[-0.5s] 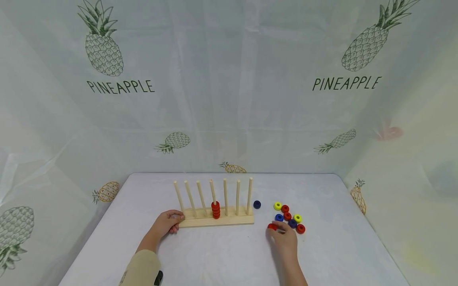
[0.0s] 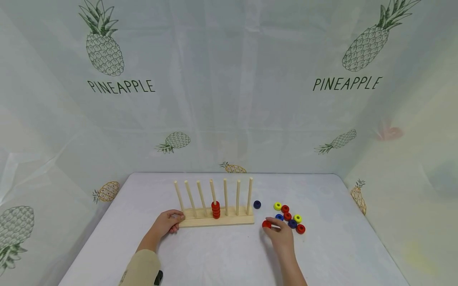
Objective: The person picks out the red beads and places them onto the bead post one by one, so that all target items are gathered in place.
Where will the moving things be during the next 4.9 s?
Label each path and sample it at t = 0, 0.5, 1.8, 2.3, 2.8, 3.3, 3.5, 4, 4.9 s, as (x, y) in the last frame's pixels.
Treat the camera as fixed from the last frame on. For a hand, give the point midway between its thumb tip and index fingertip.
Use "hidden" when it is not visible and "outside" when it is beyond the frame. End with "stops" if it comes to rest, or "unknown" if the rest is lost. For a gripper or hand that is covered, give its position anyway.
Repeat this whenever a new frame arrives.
red wooden bead: (267, 225) (259, 222) (238, 200) (232, 193) (227, 185) (220, 181) (219, 180) (215, 181) (212, 180)
right hand: (268, 226) (259, 223) (236, 203) (230, 196) (225, 189) (219, 185) (216, 185) (213, 185) (212, 183)

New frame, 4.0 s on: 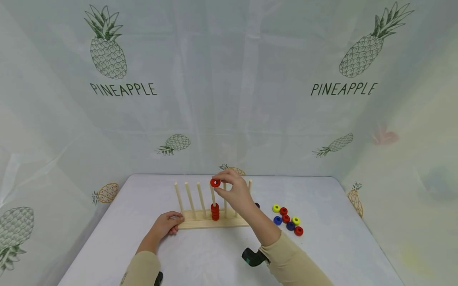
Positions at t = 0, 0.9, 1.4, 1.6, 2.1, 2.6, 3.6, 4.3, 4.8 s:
red wooden bead: (215, 183) (212, 182) (212, 181) (212, 181) (211, 182) (211, 183) (214, 203) stops
right hand: (213, 186) (212, 184) (211, 183) (211, 183) (210, 184) (211, 184) (212, 183) (224, 195) (234, 207)

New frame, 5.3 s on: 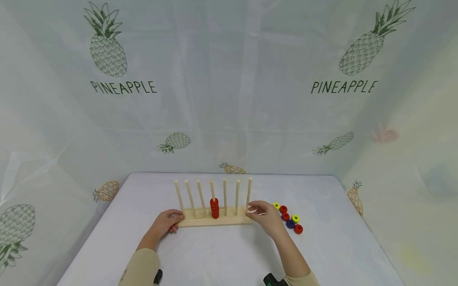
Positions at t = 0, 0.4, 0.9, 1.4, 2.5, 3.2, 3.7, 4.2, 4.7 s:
right hand: (249, 212) (261, 216) (273, 220) (284, 225) (302, 230) (303, 233) (303, 235) (301, 235) (298, 235)

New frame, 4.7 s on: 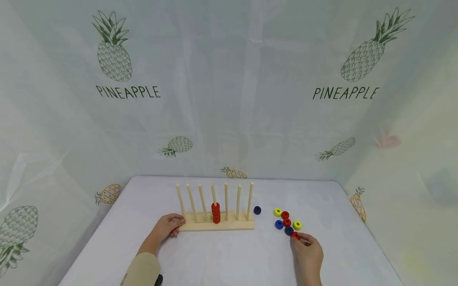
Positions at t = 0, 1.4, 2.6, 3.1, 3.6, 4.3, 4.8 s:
red wooden bead: (296, 236) (265, 228) (251, 205) (241, 201) (233, 195) (226, 187) (219, 186)
right hand: (299, 241) (266, 230) (251, 207) (242, 202) (232, 197) (225, 189) (218, 188)

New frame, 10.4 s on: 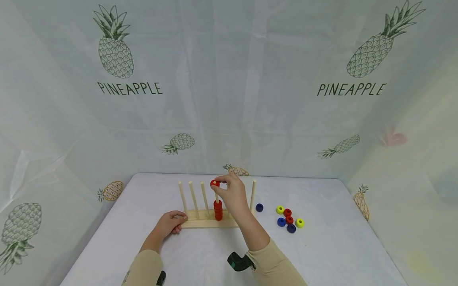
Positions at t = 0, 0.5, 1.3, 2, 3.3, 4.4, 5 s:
red wooden bead: (215, 184) (215, 185) (217, 200) stops
right hand: (213, 186) (214, 186) (222, 190) (243, 198) (279, 217) (293, 225) (293, 223)

